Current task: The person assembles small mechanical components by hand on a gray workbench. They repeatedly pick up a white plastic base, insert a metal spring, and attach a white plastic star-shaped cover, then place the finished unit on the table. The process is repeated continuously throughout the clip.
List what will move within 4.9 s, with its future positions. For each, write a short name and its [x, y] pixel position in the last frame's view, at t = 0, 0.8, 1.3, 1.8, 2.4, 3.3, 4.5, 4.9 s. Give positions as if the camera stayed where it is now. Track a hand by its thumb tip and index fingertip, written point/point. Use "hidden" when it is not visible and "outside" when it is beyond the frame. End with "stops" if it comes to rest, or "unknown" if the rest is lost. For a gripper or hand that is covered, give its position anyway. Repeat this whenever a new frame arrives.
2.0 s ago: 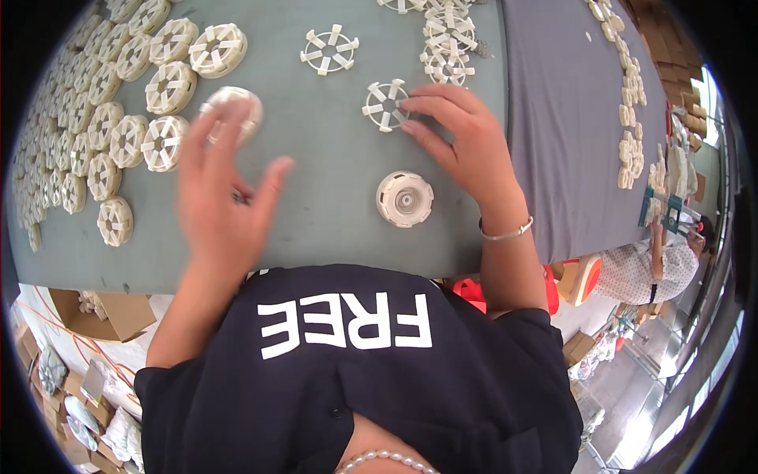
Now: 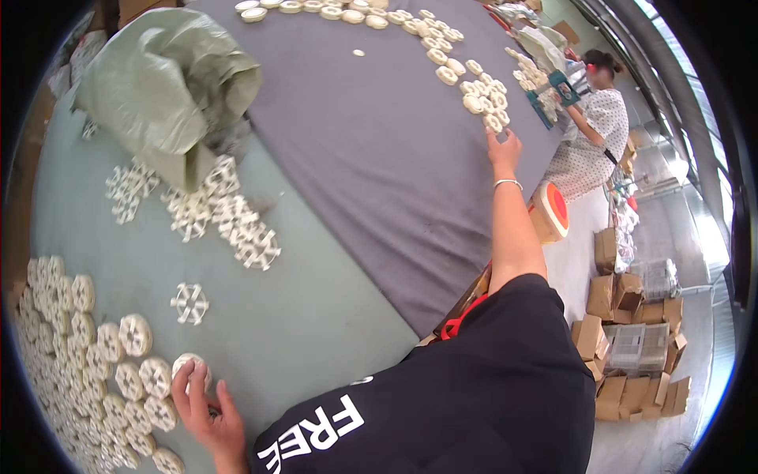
white round plastic base: [191, 372] [170, 373] [157, 374] stops
white star-shaped cover: [189, 370] [168, 372] [155, 373] stops
white round plastic base: hidden hidden [310, 302] [280, 355] [250, 400] [237, 413] stops
white round plastic base: hidden hidden [279, 269] [234, 353] stops
white round plastic base: hidden hidden [384, 178] [326, 234] [294, 266] stops
white round plastic base: hidden hidden [454, 187] [454, 187] [397, 231] [324, 290] stops
bunch of metal springs: hidden hidden hidden hidden [219, 424] [227, 378] [281, 393] [297, 436]
left hand: [215, 386]/[199, 365] [176, 338]/[176, 323] [277, 353]/[260, 320] [323, 379]/[311, 345] [237, 402]/[234, 390] [213, 380]/[222, 360] [293, 397]/[284, 389] [287, 408]/[310, 449]
right hand: [485, 128]/[506, 129] [436, 115]/[442, 99] [324, 319]/[295, 289] [345, 244]/[333, 210] [405, 247]/[400, 226] [282, 392]/[264, 384] [299, 395]/[302, 383] [314, 427]/[314, 408]

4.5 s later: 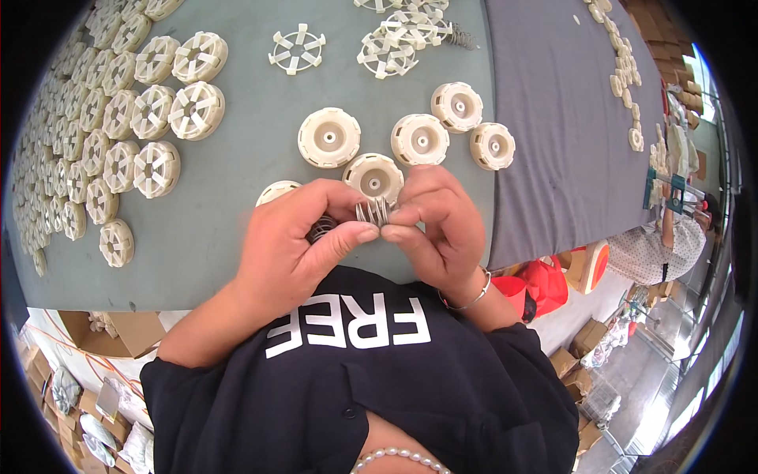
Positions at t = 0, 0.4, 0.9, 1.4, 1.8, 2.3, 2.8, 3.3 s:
bunch of metal springs: [355, 217] [352, 280] [362, 231] [347, 251] [379, 230] [351, 201] [369, 219] [362, 228]
coiled metal spring: hidden [391, 264] [377, 224] [428, 138] stops
left hand: [369, 229]/[359, 214] [367, 235]/[348, 307] [377, 248]/[359, 228] [357, 215]/[373, 253] [373, 217]/[387, 246] [352, 220]/[369, 161] [368, 243]/[373, 196] [363, 251]/[353, 217]
right hand: [377, 232]/[394, 220] [388, 280]/[408, 255] [386, 243]/[396, 236] [435, 145]/[447, 141] [384, 251]/[388, 219] [455, 124]/[461, 98] [381, 243]/[377, 209] [387, 251]/[376, 212]

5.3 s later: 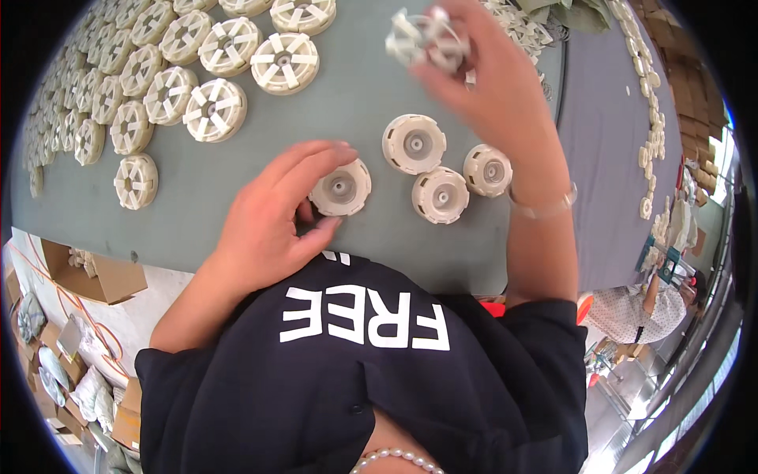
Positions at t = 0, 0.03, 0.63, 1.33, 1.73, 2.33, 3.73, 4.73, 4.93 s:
white round plastic base: [340, 186] [336, 189] [336, 190] [334, 193] [305, 170] [267, 126] stops
white star-shaped cover: [424, 39] [425, 69] [425, 263] [337, 193] [304, 168] [265, 124] stops
white round plastic base: [415, 143] [415, 143] [415, 143] [415, 143] [415, 143] [413, 143] [360, 164] [154, 31] [154, 31]
white star-shaped cover: hidden hidden hidden hidden hidden [439, 85] [362, 162] [152, 28] [152, 28]
white round plastic base: [441, 196] [441, 196] [441, 196] [441, 196] [441, 196] [441, 196] hidden [427, 196] [391, 188]
white star-shaped cover: hidden hidden hidden hidden hidden [446, 81] [426, 88] stops
left hand: [330, 224]/[349, 155] [329, 226]/[349, 159] [332, 228]/[340, 152] [316, 211]/[324, 155] [299, 205]/[291, 141] [392, 177]/[408, 111] [344, 180]/[349, 123] [413, 226]/[445, 168] [375, 220]/[403, 157]
right hand: [416, 87]/[418, 38] [415, 110]/[418, 48] [424, 288]/[426, 241] [340, 227]/[345, 169] [464, 140]/[485, 84] [454, 102]/[468, 56] [377, 197]/[380, 145] [473, 71]/[487, 70] [455, 74]/[471, 42]

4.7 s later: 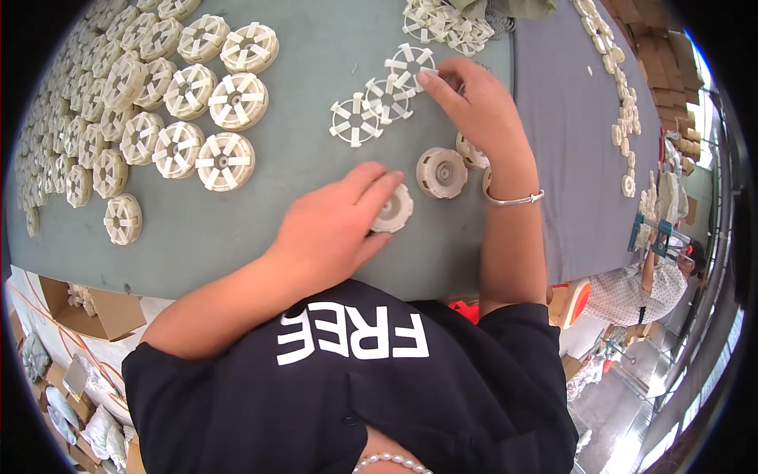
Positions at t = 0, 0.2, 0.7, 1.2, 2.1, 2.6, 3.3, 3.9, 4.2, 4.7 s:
white round plastic base: [387, 206] [352, 203] [311, 112] [302, 102] stops
white round plastic base: [442, 172] [442, 172] [442, 172] [399, 200] [389, 207] [380, 214] [281, 170] stops
white round plastic base: [471, 149] [471, 149] [471, 149] [471, 149] [471, 149] [471, 149] [471, 149] [402, 194] [401, 194] [394, 200]
white star-shaped cover: [411, 68] [405, 62] [526, 108] [524, 118] [412, 210] [381, 214] [279, 168] stops
white star-shaped cover: [387, 98] [387, 98] [387, 98] [387, 98] [387, 98] [387, 98] [440, 237] [458, 210] [408, 193] [398, 201]
coiled metal spring: [444, 172] [444, 172] [444, 172] [402, 199] [393, 206] hidden hidden hidden hidden hidden
coiled metal spring: [485, 142] [485, 142] [485, 142] [485, 142] [485, 142] [485, 142] [485, 142] [406, 195] hidden hidden
left hand: [380, 237]/[402, 176] [342, 235]/[359, 172] [346, 181]/[363, 113] [387, 231]/[411, 173] [372, 223]/[392, 178] [354, 221]/[384, 176] [458, 168]/[483, 117] [383, 229]/[402, 165] [381, 208]/[394, 159] [379, 212]/[406, 165]
right hand: [420, 78]/[437, 74] [402, 84]/[416, 51] [528, 129]/[539, 99] [515, 132]/[532, 108] [400, 241]/[427, 188] [402, 235]/[410, 180] [433, 236]/[451, 224] [456, 238]/[470, 191] [412, 221]/[417, 173] [395, 231]/[410, 183]

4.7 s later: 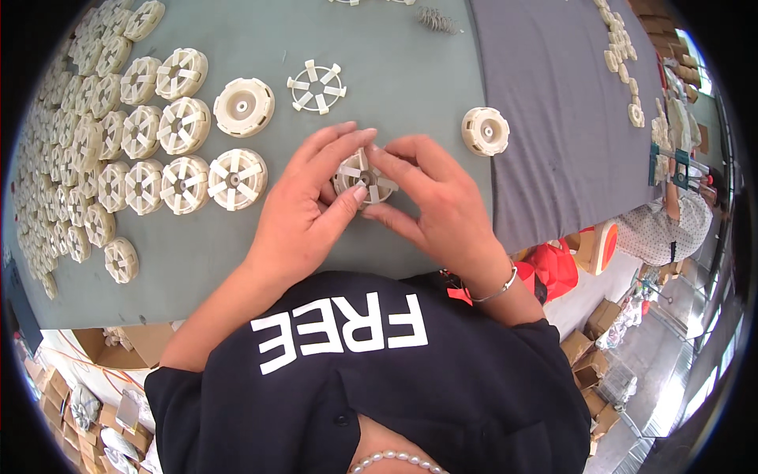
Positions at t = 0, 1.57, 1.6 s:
white round plastic base: [361, 179] [350, 214] [352, 212]
white star-shaped cover: [368, 179] [349, 216] [351, 213]
left hand: [350, 195]/[368, 138] [347, 223]/[358, 168] [348, 222]/[359, 167]
right hand: [375, 210]/[376, 156] [363, 247]/[361, 190] [362, 248]/[361, 187]

